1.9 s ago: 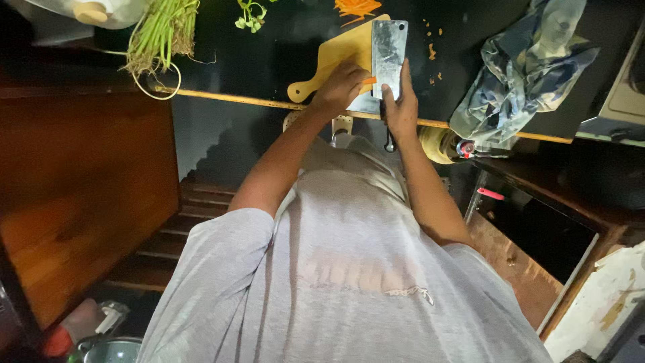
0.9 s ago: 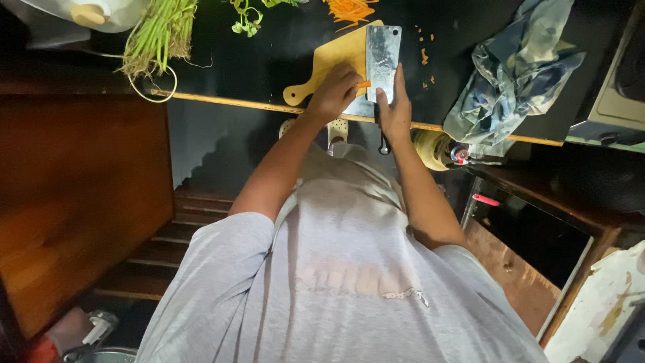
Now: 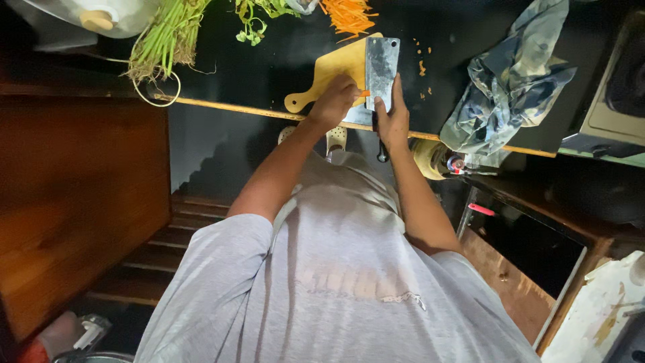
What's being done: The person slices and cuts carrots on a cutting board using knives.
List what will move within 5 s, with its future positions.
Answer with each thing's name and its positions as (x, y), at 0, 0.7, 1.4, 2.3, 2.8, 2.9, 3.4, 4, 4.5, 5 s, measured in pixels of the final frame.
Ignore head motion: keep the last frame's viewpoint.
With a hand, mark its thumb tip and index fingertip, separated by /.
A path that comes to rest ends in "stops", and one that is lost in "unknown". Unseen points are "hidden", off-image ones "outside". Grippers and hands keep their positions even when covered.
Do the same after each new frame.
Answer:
orange carrot slice: (363, 94) (360, 91) (362, 94) (361, 92) (362, 94) (363, 93) (367, 94) (372, 92) (374, 94) (378, 92)
right hand: (378, 102)/(400, 76) (374, 100)/(395, 76) (373, 99)/(394, 76) (372, 104)/(393, 87) (369, 100)/(394, 78) (369, 97)/(394, 75) (373, 102)/(397, 83) (375, 99)/(401, 79) (375, 99)/(402, 80) (377, 107)/(401, 92)

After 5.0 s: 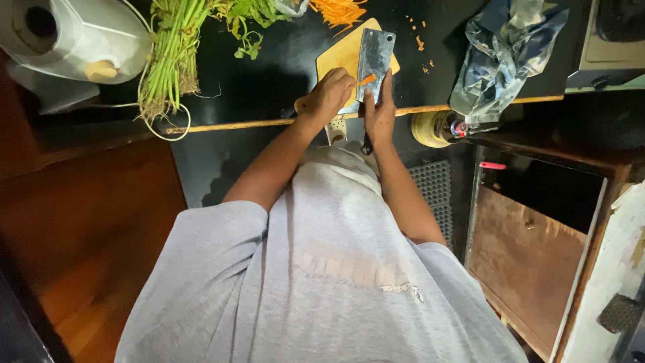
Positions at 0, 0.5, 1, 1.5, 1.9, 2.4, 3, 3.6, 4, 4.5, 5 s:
steel cleaver with black handle: (374, 72) (375, 72) (374, 74) (361, 73) (387, 64) (397, 69) (406, 69) (393, 71) (388, 66) (370, 69) (364, 67)
orange carrot slice: (367, 80) (370, 77) (370, 86) (362, 80) (350, 74) (341, 79) (339, 66) (339, 72) (329, 66) (329, 66) (327, 57)
left hand: (351, 87)/(352, 84) (353, 89)/(356, 85) (354, 88)/(358, 83) (351, 86)/(352, 80) (339, 79)/(337, 76) (336, 85)/(335, 76) (340, 75)/(341, 69) (337, 80)/(338, 74) (334, 100)/(334, 90) (305, 59)/(303, 49) (318, 57)/(312, 50)
right hand: (368, 95)/(391, 75) (367, 93)/(391, 72) (367, 93)/(392, 72) (357, 96)/(382, 68) (383, 88)/(400, 67) (394, 91)/(410, 69) (404, 95)/(416, 71) (393, 96)/(406, 73) (385, 91)/(399, 68) (364, 95)/(380, 77) (354, 98)/(377, 78)

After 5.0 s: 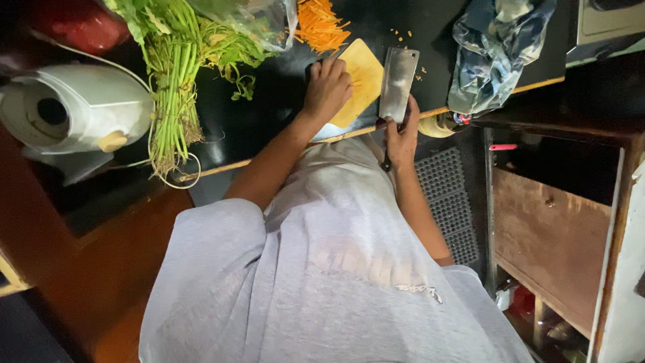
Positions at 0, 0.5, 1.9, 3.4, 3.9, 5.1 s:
steel cleaver with black handle: (396, 89) (381, 88) (370, 83) (369, 81) (367, 88) (354, 86)
left hand: (351, 88)/(345, 83) (352, 89)/(359, 78) (346, 92)/(349, 82) (343, 87)/(348, 76) (341, 81)/(343, 69) (344, 89)/(343, 67)
right hand: (390, 119)/(410, 97) (378, 116)/(390, 101) (368, 114)/(375, 104) (369, 117)/(374, 104) (363, 120)/(369, 111) (351, 121)/(358, 106)

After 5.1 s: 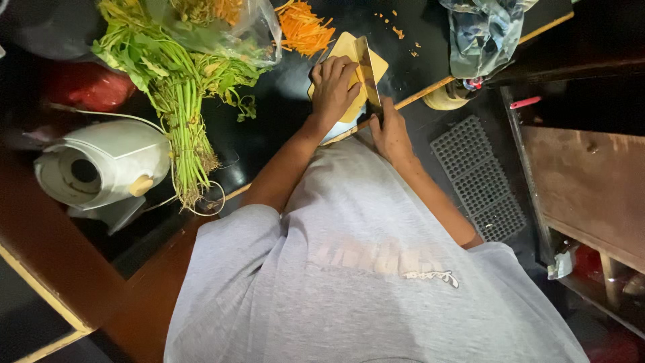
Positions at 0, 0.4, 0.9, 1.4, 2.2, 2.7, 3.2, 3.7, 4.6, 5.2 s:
steel cleaver with black handle: (370, 80) (368, 85) (366, 84) (370, 82) (368, 82) (367, 82) (365, 76) (363, 76) (361, 68) (392, 59)
left hand: (360, 85)/(356, 63) (361, 88)/(357, 67) (360, 85)/(356, 65) (361, 82)/(356, 64) (357, 73)/(352, 70) (357, 72)/(352, 70) (357, 71)/(352, 70) (356, 71)/(351, 68) (352, 72)/(348, 69) (351, 74)/(354, 64)
right hand: (373, 116)/(378, 99) (373, 119)/(377, 105) (373, 120)/(376, 104) (375, 118)/(379, 102) (376, 116)/(380, 107) (372, 118)/(378, 110) (372, 113)/(378, 105) (370, 115)/(377, 108) (368, 104)/(371, 96) (387, 96)/(390, 91)

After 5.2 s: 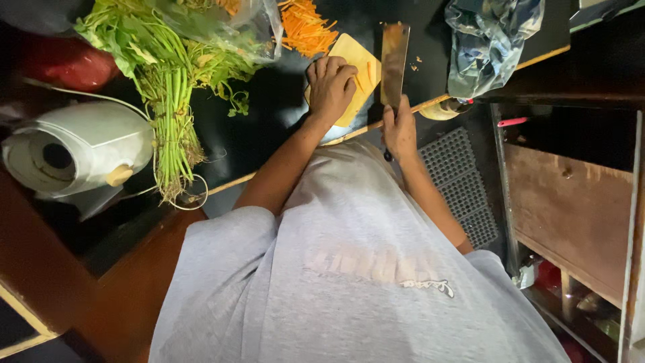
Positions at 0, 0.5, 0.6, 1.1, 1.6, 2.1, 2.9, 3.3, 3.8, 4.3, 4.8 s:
steel cleaver with black handle: (393, 70) (395, 86) (396, 86) (394, 90) (390, 85) (388, 88) (392, 88) (396, 88) (380, 83) stops
orange carrot slice: (358, 82) (358, 90) (358, 91) (366, 80) hidden hidden (369, 72) (363, 81) stops
left hand: (351, 81)/(355, 72) (349, 86)/(353, 81) (351, 86)/(357, 76) (363, 84)/(365, 73) (358, 76)/(358, 73) (354, 75)/(353, 73) (363, 81)/(366, 74) (358, 74)/(367, 70) (364, 89)/(364, 68) stops
right hand: (386, 106)/(388, 102) (389, 120)/(391, 113) (388, 120)/(390, 116) (387, 123)/(389, 118) (385, 117)/(388, 117) (386, 119)/(388, 118) (388, 121)/(390, 118) (392, 120)/(394, 119) (380, 117)/(385, 112) stops

